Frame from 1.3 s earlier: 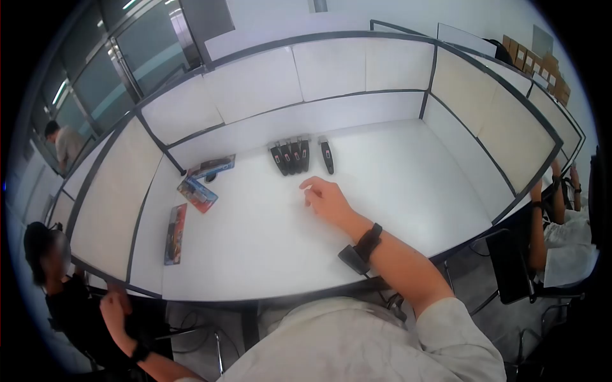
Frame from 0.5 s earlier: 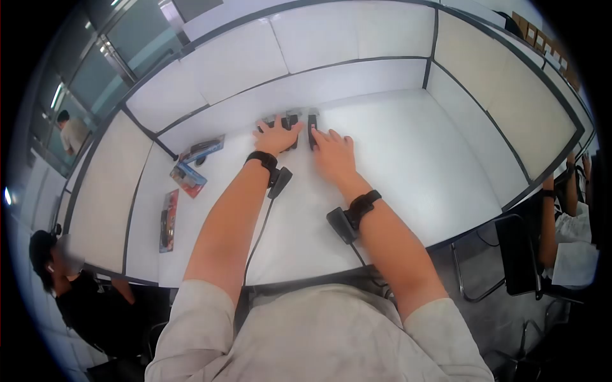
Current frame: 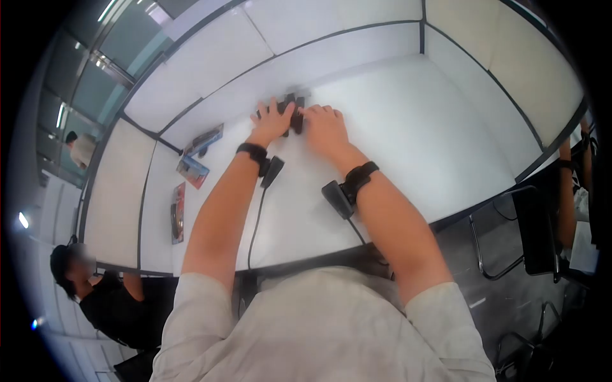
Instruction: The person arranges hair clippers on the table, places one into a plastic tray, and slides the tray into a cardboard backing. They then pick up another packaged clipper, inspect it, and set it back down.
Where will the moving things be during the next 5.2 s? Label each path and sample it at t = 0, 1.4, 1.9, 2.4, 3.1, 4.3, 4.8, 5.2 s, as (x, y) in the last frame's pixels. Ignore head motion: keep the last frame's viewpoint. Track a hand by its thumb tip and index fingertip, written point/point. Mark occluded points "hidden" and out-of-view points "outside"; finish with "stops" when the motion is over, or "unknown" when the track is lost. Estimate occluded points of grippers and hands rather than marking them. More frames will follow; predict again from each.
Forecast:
bunch of black clippers: (282, 108) (272, 134) (270, 141) (268, 145) (272, 147) (236, 132) (265, 117) (252, 120)
single black clipper: (299, 115) (290, 140) (287, 151) (287, 151) (288, 150) hidden hidden hidden
left hand: (296, 121)/(287, 104) (296, 149)/(283, 127) (281, 134)/(266, 117) (269, 153)/(269, 137) (290, 159)/(258, 128) (229, 141)/(227, 136) (267, 132)/(261, 129) (265, 130)/(261, 142)
right hand: (311, 126)/(303, 115) (322, 106)/(319, 100) stops

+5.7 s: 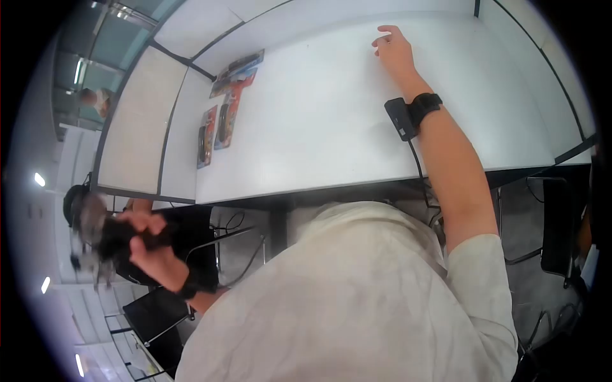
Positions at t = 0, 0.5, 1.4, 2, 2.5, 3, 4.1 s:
bunch of black clippers: (113, 239) (159, 213) (136, 210) hidden hidden hidden hidden
clipper in blue and red blister pack: (227, 120) (227, 120) (227, 120) (230, 110) (332, 102) (360, 92) (352, 72)
left hand: (135, 244)/(125, 216) (160, 197)/(157, 197) (152, 199)/(151, 194) (236, 123)/(226, 104) (340, 136)/(332, 97) (245, 153)/(233, 134) (341, 73)/(352, 74)
right hand: (381, 40)/(378, 31) (380, 41)/(378, 32) (380, 45)/(376, 34) (377, 45)/(372, 36) (375, 46)/(370, 40) (356, 57)/(359, 54) (358, 43)/(362, 37)

